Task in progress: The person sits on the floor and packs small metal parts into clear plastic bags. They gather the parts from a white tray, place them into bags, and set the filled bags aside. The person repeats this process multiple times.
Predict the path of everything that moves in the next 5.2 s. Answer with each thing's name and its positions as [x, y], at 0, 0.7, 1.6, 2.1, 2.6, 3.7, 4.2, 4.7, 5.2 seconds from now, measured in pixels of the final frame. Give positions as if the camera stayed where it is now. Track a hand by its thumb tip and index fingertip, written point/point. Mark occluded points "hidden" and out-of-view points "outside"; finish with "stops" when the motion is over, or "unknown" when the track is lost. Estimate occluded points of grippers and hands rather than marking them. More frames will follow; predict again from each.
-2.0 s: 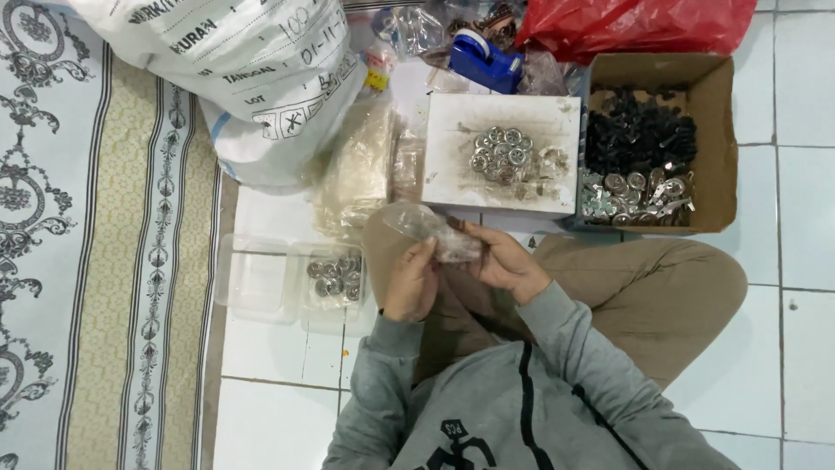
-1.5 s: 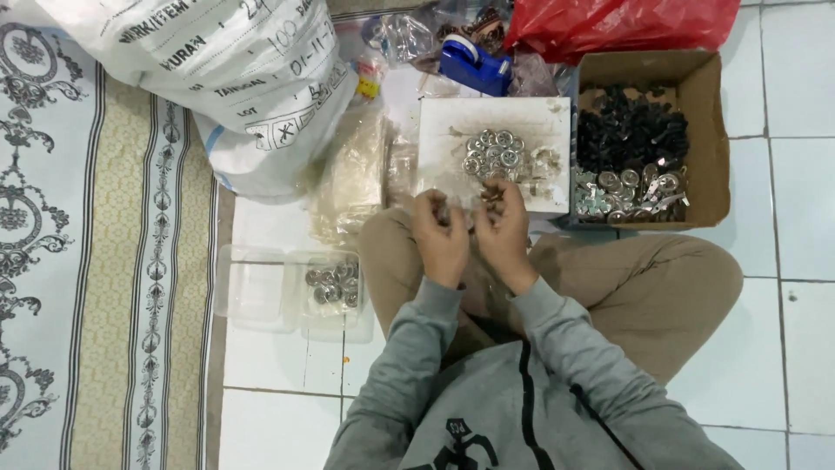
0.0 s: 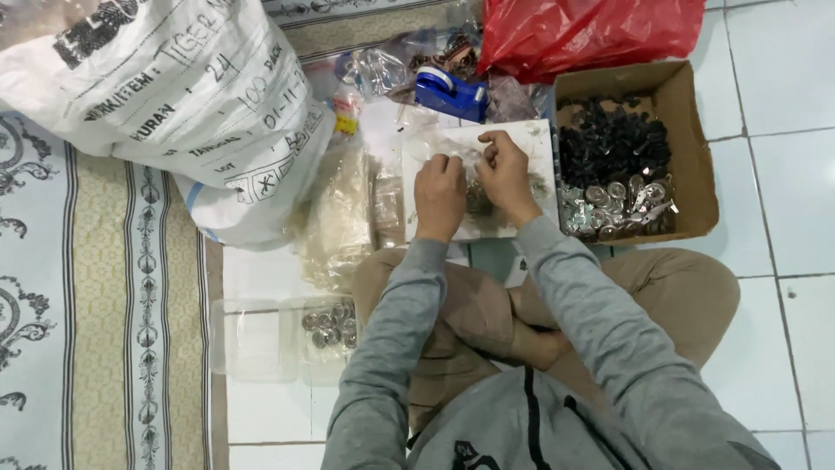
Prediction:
small clear plastic bag: [454, 146] [455, 165] [453, 165] [454, 163] [456, 157] [456, 161] [457, 162] [453, 164] [446, 159]
left hand: [454, 169]/[457, 172] [444, 178]/[446, 170] [447, 179]/[447, 168] [450, 178]/[449, 165] [473, 185]/[474, 157] [445, 163]/[444, 146] [453, 165]/[451, 153] [453, 164]/[450, 158] [462, 172]/[465, 160]
right hand: [481, 157]/[482, 140] [476, 197]/[484, 163] [486, 186]/[489, 165] [492, 179]/[497, 173] [484, 170]/[490, 167] [463, 193]/[465, 184] [487, 192]/[475, 179] [488, 184]/[489, 171] [470, 164]/[480, 154]

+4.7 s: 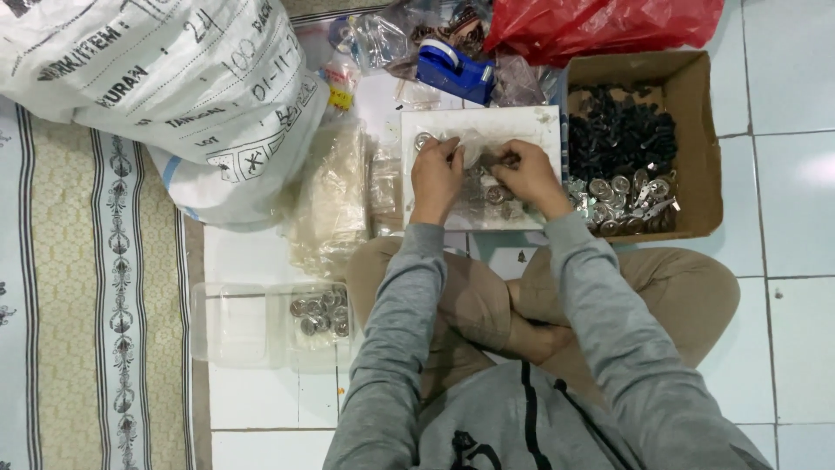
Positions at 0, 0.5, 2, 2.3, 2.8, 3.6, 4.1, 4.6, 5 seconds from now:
small clear plastic bag: [459, 148] [452, 142] [451, 155] [446, 147] [447, 148] [448, 147] [447, 147] [441, 144] [446, 151]
bunch of silver metal rings: [488, 175] [480, 174] [493, 174] [477, 161] [465, 172] [480, 175] [480, 172] [453, 149] [439, 148]
left hand: [460, 149]/[457, 141] [470, 158]/[473, 145] [453, 178]/[450, 160] [460, 184]/[461, 164] [452, 165]/[451, 158] [453, 160]/[451, 154] [453, 161]/[452, 155] [454, 165]/[455, 150] [466, 182]/[462, 161]
right hand: [494, 171]/[495, 157] [476, 148]/[486, 138] [490, 191]/[501, 175] [470, 165]/[484, 148] [471, 160]/[476, 133] [491, 181]/[478, 157] [486, 190]/[483, 166] [460, 159]/[469, 152] [486, 173]/[495, 124]

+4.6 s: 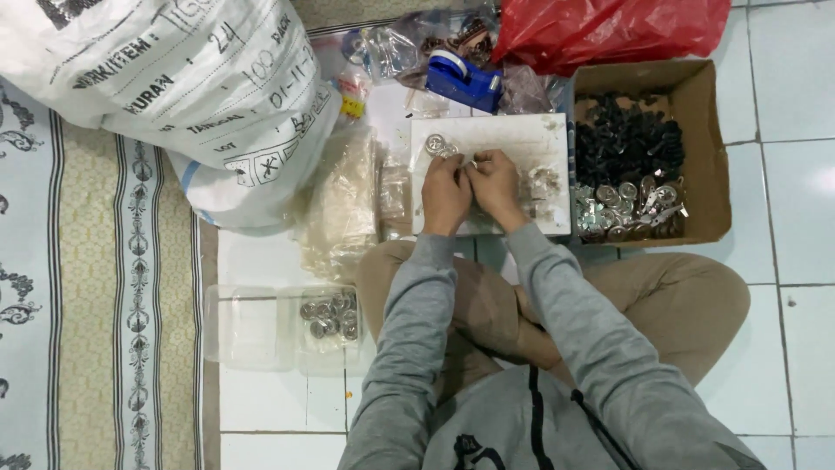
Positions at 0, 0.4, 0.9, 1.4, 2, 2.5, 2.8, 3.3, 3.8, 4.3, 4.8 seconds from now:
small clear plastic bag: [447, 151] [453, 158] [482, 153] [478, 158] [482, 158] [479, 159] [479, 157] [482, 160] [486, 169] stops
bunch of silver metal rings: [459, 157] [446, 155] [479, 143] [476, 151] stops
left hand: [461, 172]/[462, 157] [472, 188]/[469, 168] [473, 176]/[475, 168] [470, 187]/[473, 182] [474, 201]/[475, 197] [467, 204]/[474, 198] [469, 212]/[470, 205] [478, 189]/[478, 165] [495, 226]/[491, 212] [490, 217]/[487, 206] [481, 219]/[487, 200]
right hand: [467, 166]/[475, 159] [492, 179]/[500, 131] [496, 191]/[500, 155] [503, 192]/[495, 183] [503, 208]/[502, 205] [500, 201]/[484, 183] [502, 200]/[483, 175] [510, 206]/[501, 205] [520, 221]/[515, 212] [516, 209]/[510, 201] [515, 218]/[507, 206]

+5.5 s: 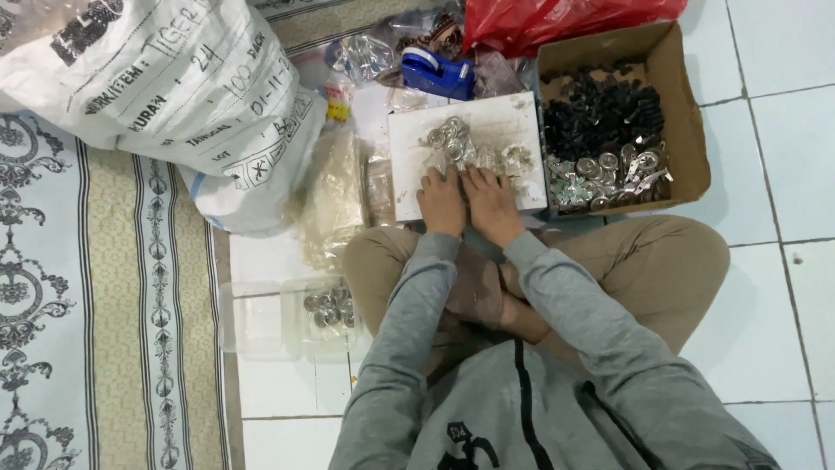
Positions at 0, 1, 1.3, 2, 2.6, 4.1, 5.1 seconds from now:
small clear plastic bag: [455, 145] [456, 150] [455, 151] [457, 163] [463, 151] stops
left hand: [450, 187]/[451, 167] [452, 200]/[447, 167] [457, 204]/[460, 197] [461, 214]/[453, 192] [465, 206]/[450, 183] [458, 200]/[456, 197] [449, 185]/[443, 172]
right hand: [472, 193]/[461, 176] [489, 201]/[489, 180] [486, 215]/[476, 205] [486, 214]/[477, 209] [484, 200]/[476, 190] [489, 198]/[484, 186] [479, 170]/[487, 170]

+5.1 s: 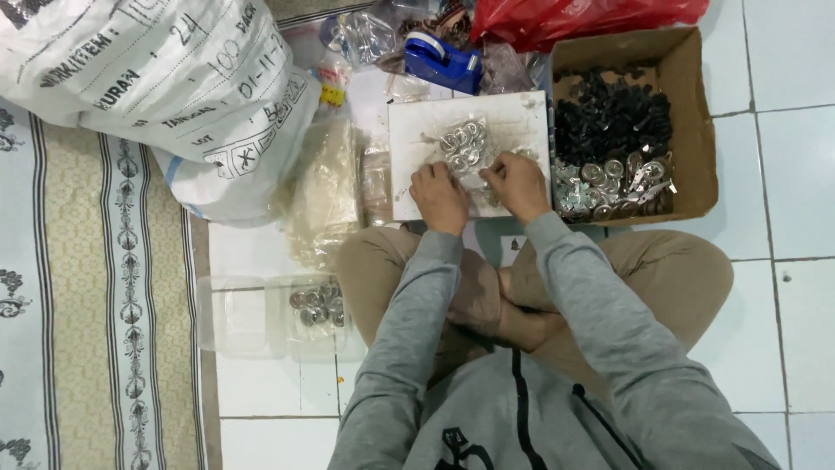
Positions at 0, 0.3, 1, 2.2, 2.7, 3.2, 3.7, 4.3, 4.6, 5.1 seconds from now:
strip of clear tape: hidden hidden hidden [472, 51] [479, 51] [502, 93] [483, 160] [476, 167] [473, 173] hidden
left hand: [452, 185]/[446, 172] [492, 201]/[480, 173] [504, 202]/[481, 170] [506, 208]/[483, 169] [506, 207]/[484, 170] [503, 211]/[477, 178] [494, 212]/[478, 184] [465, 202]/[453, 173] [484, 210]/[481, 184] [477, 193]/[470, 175]
right hand: [485, 172]/[493, 172] [488, 163]/[495, 160] [458, 47]/[453, 39] [472, 59]/[477, 28] [479, 62]/[492, 14] [495, 103]/[517, 70] [478, 168]/[494, 148] [481, 166]/[491, 158] [483, 170]/[501, 163] [489, 159]/[519, 158]

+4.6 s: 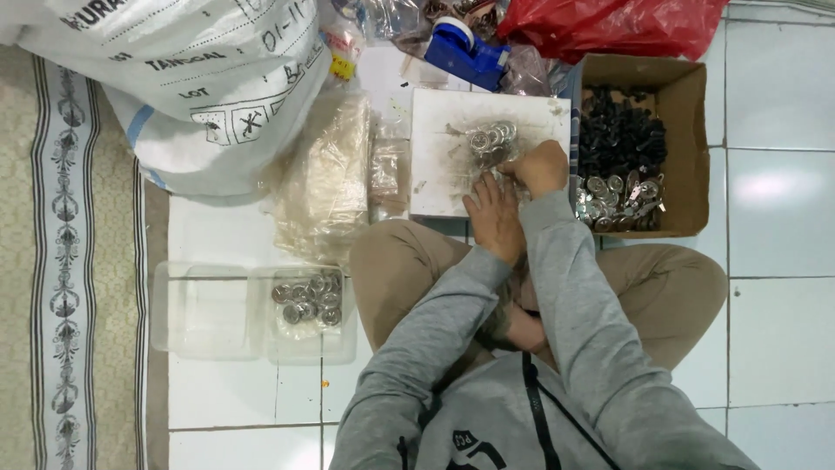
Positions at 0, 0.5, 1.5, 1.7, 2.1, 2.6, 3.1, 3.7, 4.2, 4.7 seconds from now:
small clear plastic bag: [492, 145] [494, 142] [514, 185] [558, 186] [518, 183] [323, 216] [303, 292] stops
bunch of silver metal rings: [492, 141] [493, 138] [520, 187] [563, 187] [524, 184] [325, 211] [303, 290] stops
left hand: [508, 208]/[507, 181] [506, 189]/[502, 171] [490, 172]/[481, 175] [580, 186]/[558, 179] [502, 195]/[501, 186] [304, 258]/[305, 249] [291, 331]/[264, 320] [367, 262]/[352, 248] [537, 234]/[529, 209] [602, 205]/[601, 202]
right hand: [512, 167]/[530, 161] [529, 156]/[552, 159] [550, 191]/[557, 190] [594, 178]/[590, 177] [567, 178]/[562, 179] [333, 198]/[326, 193] [293, 259]/[283, 243] [393, 275]/[386, 228] [572, 235]/[564, 214] [616, 191]/[615, 183]

